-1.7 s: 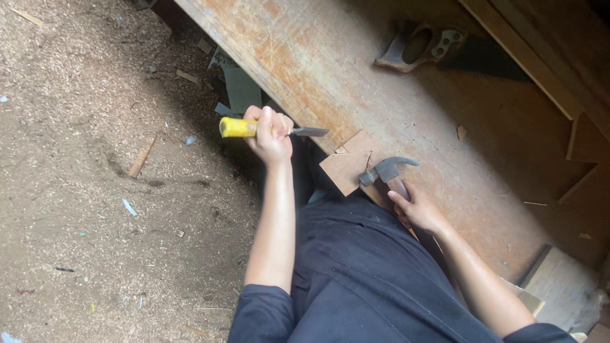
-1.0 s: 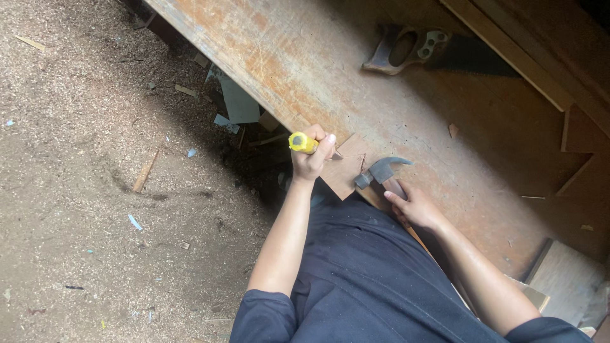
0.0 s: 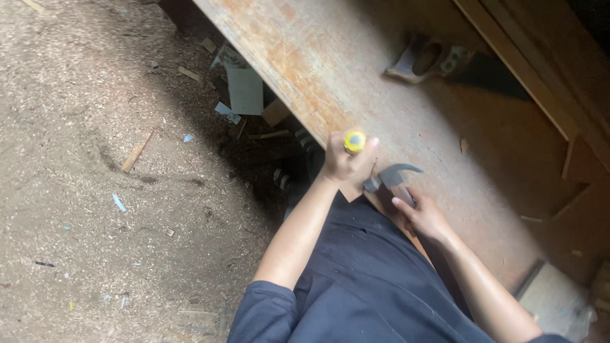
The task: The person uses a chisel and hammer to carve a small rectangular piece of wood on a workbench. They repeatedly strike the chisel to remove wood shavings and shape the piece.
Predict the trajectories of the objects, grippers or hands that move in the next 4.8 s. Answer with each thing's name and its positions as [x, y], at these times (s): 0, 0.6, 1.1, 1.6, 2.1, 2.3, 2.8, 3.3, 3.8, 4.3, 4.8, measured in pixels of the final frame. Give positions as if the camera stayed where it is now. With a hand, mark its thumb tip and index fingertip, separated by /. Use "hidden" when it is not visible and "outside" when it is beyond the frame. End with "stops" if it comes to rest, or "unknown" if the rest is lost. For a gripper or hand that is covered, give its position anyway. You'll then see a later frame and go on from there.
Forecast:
yellow-handled chisel: [355, 144] [360, 150] [357, 151] [359, 153] [366, 155] [367, 157] [364, 156] [367, 157] [366, 155] [363, 150] [370, 153]
claw hammer: [402, 195] [486, 196] [438, 171] [414, 177] [500, 183] [522, 219] [440, 170] [465, 179] [454, 180] [427, 179] [509, 211]
left hand: [372, 139]/[361, 150] [375, 146]/[360, 156] [374, 150]/[365, 153] [381, 154]/[366, 158] [383, 149]/[368, 156] [382, 151]/[368, 158] [380, 154]/[371, 157] [384, 149]/[370, 156] [384, 151]/[369, 156] [387, 159]/[375, 155] [384, 150]/[370, 156]
right hand: [395, 199]/[395, 192] [420, 188]/[427, 169] [424, 189]/[429, 177] [411, 204]/[409, 184] [459, 203]/[462, 201] [449, 229]/[453, 215] [429, 194]/[435, 180] [422, 195]/[429, 175] [434, 201]/[436, 182] [411, 194]/[416, 178] [507, 245]/[494, 223]

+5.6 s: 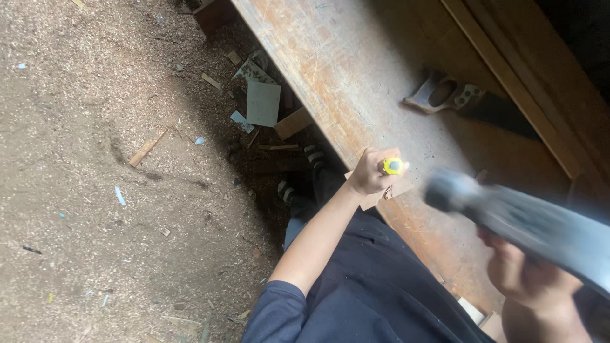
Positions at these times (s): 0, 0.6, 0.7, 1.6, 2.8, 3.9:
yellow-handled chisel: [390, 167] [383, 169] [386, 169] [392, 174] [390, 170] [408, 173]
claw hammer: [524, 227] [453, 188] [462, 190] [470, 205] [532, 245] [416, 215]
left hand: [407, 166]/[392, 171] [406, 172]/[396, 171] [405, 174]/[394, 174] [413, 182]/[400, 177] [406, 168]/[395, 173] [415, 176]/[407, 176]
right hand: [488, 241]/[511, 220] [440, 205]/[447, 191] [447, 209]/[455, 197] [460, 227]/[466, 218] [437, 218]/[450, 197] [406, 227]/[409, 207]

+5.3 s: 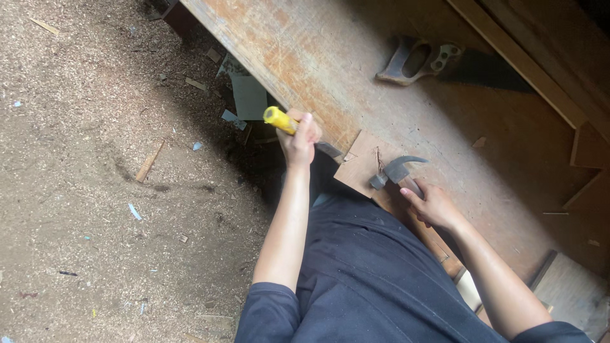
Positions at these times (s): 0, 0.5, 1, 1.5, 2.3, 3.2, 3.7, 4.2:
yellow-handled chisel: [297, 131] [318, 142] [329, 148] [324, 142] [332, 135] [317, 136] [322, 147] [324, 146]
claw hammer: [409, 188] [408, 188] [409, 187] [413, 174] [405, 171] stops
left hand: [307, 116]/[302, 126] [335, 133]/[330, 141] [347, 136]/[345, 146] [337, 126]/[336, 136] [352, 136]/[347, 141] [328, 119]/[331, 133] [343, 139]/[341, 145] [344, 143]/[342, 149]
right hand: [403, 191]/[405, 185] [402, 191]/[406, 184] [403, 190]/[409, 182] [405, 179]/[414, 173] [401, 178]/[409, 173] [402, 179]/[416, 171] stops

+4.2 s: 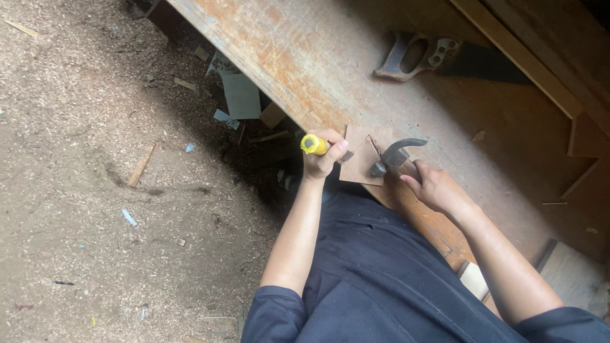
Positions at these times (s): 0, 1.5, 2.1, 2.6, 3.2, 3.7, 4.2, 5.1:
yellow-handled chisel: [322, 148] [361, 139] [364, 149] [361, 142] [365, 145] [355, 146] [350, 136] [348, 139]
claw hammer: [407, 170] [423, 144] [511, 117] [445, 149] [480, 156] [428, 149] [401, 157] [427, 145]
left hand: [342, 144]/[341, 150] [376, 143]/[375, 144] [382, 147]/[373, 151] [376, 145]/[375, 147] [385, 148]/[381, 142] [379, 150]/[379, 137] [368, 135]/[365, 141] [373, 143]/[368, 144]
right hand: [401, 176]/[414, 170] [430, 173]/[434, 149] [500, 148]/[488, 141] [426, 176]/[433, 156] [435, 174]/[431, 152] [423, 177]/[429, 155] [389, 176]/[392, 156] [427, 156]/[421, 127]

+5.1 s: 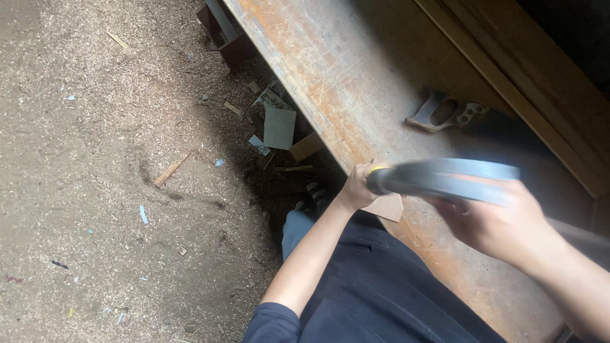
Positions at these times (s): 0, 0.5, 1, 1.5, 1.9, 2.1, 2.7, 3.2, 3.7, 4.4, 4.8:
yellow-handled chisel: [373, 171] [376, 179] [371, 176] [379, 183] [377, 182] [379, 182] [378, 182] [371, 179] [376, 182] [380, 184] [374, 182]
claw hammer: [448, 183] [476, 165] [433, 189] [464, 198] [478, 187] [466, 192] [536, 215] [436, 182] [470, 192] [533, 217] [443, 190]
right hand: [447, 192]/[445, 166] [448, 189]/[454, 167] [451, 182]/[445, 173] [451, 184]/[456, 178] [453, 186]/[451, 170] [463, 182]/[461, 175] [473, 195]/[476, 188] [440, 184]/[432, 175] [443, 183]/[452, 177] [467, 194]/[474, 187] [445, 184]/[445, 181]

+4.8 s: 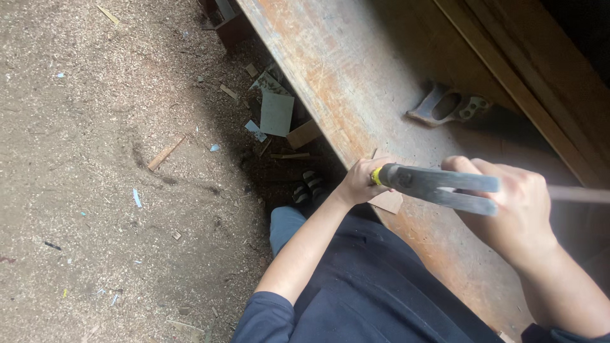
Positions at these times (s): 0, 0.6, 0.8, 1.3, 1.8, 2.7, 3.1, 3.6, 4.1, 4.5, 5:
yellow-handled chisel: [376, 176] [376, 185] [371, 190] [370, 191] [357, 175] [310, 170] [333, 169] [349, 172] [366, 176] [369, 175] [368, 168]
claw hammer: [448, 188] [419, 196] [403, 216] [398, 221] [394, 226] stops
small rectangular wood piece: [389, 198] [389, 198] [388, 178] [381, 185] [376, 199] stops
left hand: [399, 187]/[399, 171] [396, 187]/[386, 188] [396, 191]/[383, 189] [398, 186]/[380, 189] [371, 171]/[365, 178] [290, 141]/[290, 158] [327, 150]/[322, 160] [354, 164]/[348, 170] [375, 171]/[368, 177] [378, 169]/[371, 174] [382, 164]/[373, 167]
right hand: [451, 182]/[451, 179] [409, 205]/[420, 201] [395, 221]/[402, 211] [388, 223]/[394, 215] [388, 228]/[394, 217] [385, 231]/[392, 221] stops

